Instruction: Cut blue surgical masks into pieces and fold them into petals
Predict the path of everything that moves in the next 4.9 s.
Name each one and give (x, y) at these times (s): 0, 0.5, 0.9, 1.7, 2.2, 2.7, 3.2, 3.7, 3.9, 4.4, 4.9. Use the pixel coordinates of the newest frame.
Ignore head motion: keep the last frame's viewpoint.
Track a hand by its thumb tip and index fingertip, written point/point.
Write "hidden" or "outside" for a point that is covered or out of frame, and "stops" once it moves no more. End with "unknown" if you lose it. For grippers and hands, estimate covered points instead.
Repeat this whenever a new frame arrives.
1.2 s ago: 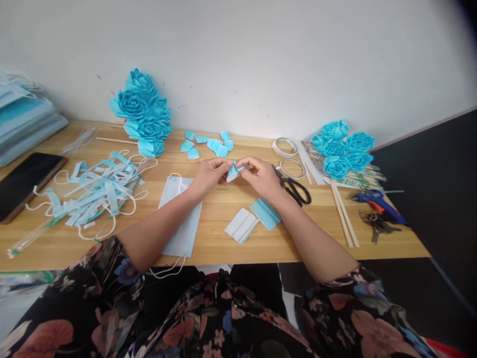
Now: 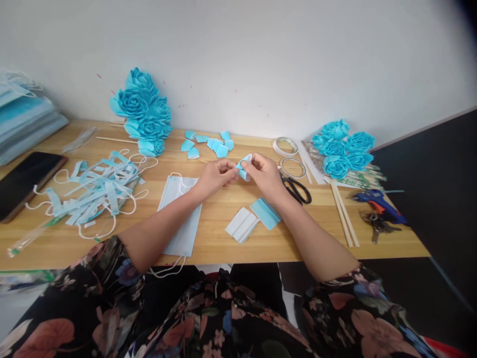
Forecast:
small folded blue and white mask piece: (243, 167) (242, 160) (239, 162) (241, 167) (240, 158) (239, 159) (243, 161) stops
left hand: (243, 170)/(235, 173) (241, 165)/(233, 170) (241, 173)/(234, 177) (242, 177)/(234, 182) (242, 166)/(231, 172) (240, 168)/(231, 173) (241, 168)/(234, 171) (240, 165)/(234, 168) (241, 164)/(233, 172) (238, 161)/(231, 174) (237, 168)/(233, 171)
right hand: (241, 162)/(245, 169) (238, 166)/(243, 170) (240, 163)/(242, 166) (241, 162)/(244, 172) (239, 165)/(238, 160) (249, 155)/(245, 163) (242, 162)/(246, 168) (244, 160)/(246, 166) (243, 162)/(244, 166) stops

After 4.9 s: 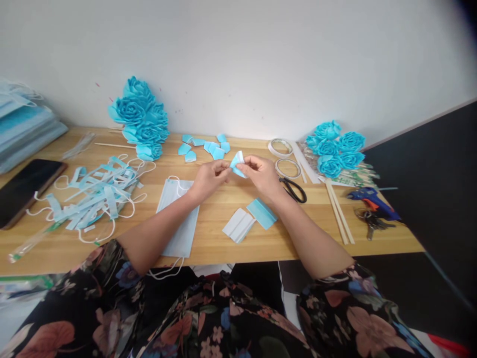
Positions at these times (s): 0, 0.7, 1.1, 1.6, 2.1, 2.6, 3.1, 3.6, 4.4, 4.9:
small folded blue and white mask piece: (238, 164) (238, 162) (244, 160) (237, 167) (237, 165) (239, 163) (236, 167) (229, 160) stops
left hand: (233, 170)/(229, 173) (229, 163)/(228, 171) (228, 157)/(231, 165) (233, 166)/(229, 175) (232, 161)/(229, 176) (234, 164)/(229, 174) (236, 166)/(231, 176) (229, 159)/(223, 170) (233, 163)/(227, 174) (234, 165)/(228, 176)
right hand: (237, 166)/(240, 170) (239, 162)/(245, 169) (242, 161)/(246, 167) (236, 168)/(240, 172) (236, 166)/(244, 173) (239, 162)/(242, 172) (238, 163)/(235, 165) (241, 166)/(235, 159) (236, 170)/(236, 172) (237, 168)/(236, 169)

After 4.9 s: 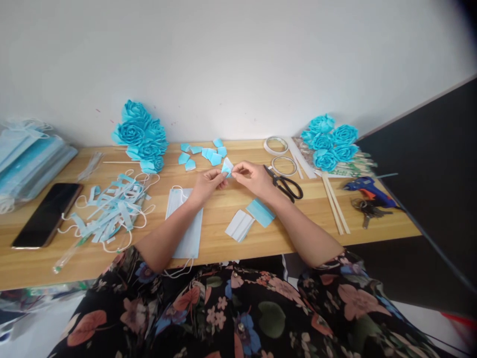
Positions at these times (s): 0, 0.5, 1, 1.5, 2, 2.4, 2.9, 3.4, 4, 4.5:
right hand: (233, 174)/(233, 175) (235, 173)/(235, 175) (233, 171)/(231, 160) (236, 169)/(240, 174) (234, 170)/(239, 174) (233, 171)/(237, 176) (235, 172)/(228, 164) (231, 175)/(229, 176) (231, 174)/(231, 169) (231, 173)/(228, 166)

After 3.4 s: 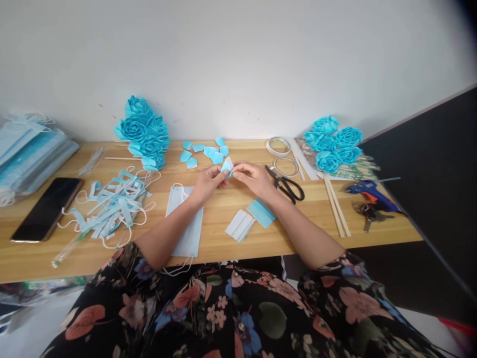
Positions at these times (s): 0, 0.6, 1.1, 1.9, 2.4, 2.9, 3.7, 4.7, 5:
small folded blue and white mask piece: (227, 166) (228, 168) (229, 171) (231, 178) (230, 177) (228, 175) (231, 175) stops
left hand: (232, 171)/(226, 179) (233, 172)/(226, 180) (234, 174)/(227, 179) (236, 177)/(229, 182) (234, 175)/(228, 180) (231, 171)/(226, 178) (235, 175)/(229, 179) (237, 179)/(229, 183) (238, 179)/(229, 184)
right hand: (232, 174)/(231, 175) (233, 173)/(233, 168) (233, 171)/(229, 165) (233, 173)/(229, 175) (234, 173)/(224, 173) (236, 172)/(226, 167) (236, 169)/(238, 177) (233, 175)/(234, 175) (233, 174)/(231, 174)

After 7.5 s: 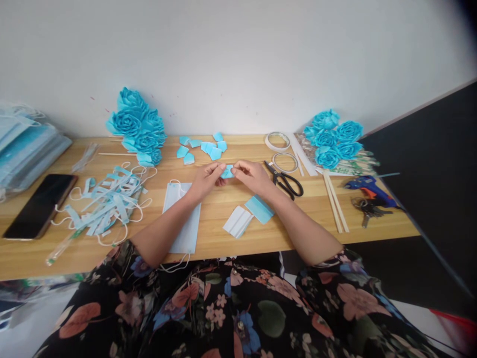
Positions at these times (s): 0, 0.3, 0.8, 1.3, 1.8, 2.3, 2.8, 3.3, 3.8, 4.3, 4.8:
left hand: (229, 165)/(226, 177) (231, 168)/(225, 176) (233, 171)/(226, 175) (230, 167)/(224, 173) (231, 169)/(226, 174) (233, 171)/(226, 176) (230, 171)/(224, 176) (231, 172)/(225, 176) (232, 171)/(225, 176) (232, 172)/(225, 176) (235, 174)/(227, 179)
right hand: (232, 170)/(237, 177) (231, 171)/(236, 177) (232, 169)/(236, 177) (231, 169)/(234, 173) (232, 168)/(234, 173) (232, 168)/(236, 173) (273, 138)/(268, 141) (273, 165)/(269, 163) (268, 161)/(264, 157) (265, 160)/(265, 162) (245, 163)/(240, 164)

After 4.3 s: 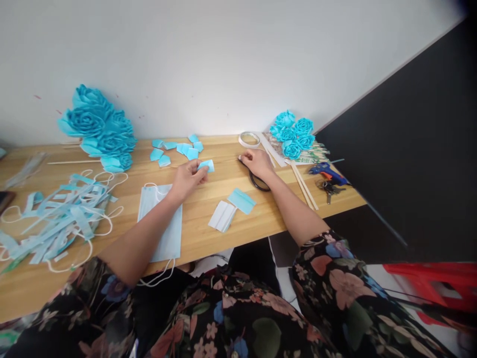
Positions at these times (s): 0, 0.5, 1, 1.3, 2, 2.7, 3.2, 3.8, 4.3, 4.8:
right hand: (241, 156)/(241, 159) (222, 155)/(217, 158) (221, 164)/(215, 167) (218, 166)/(213, 170) (217, 169)/(212, 172) (217, 171)/(207, 156) (217, 169)/(209, 154) (248, 155)/(250, 162) (244, 158)/(247, 164) (244, 152)/(244, 153)

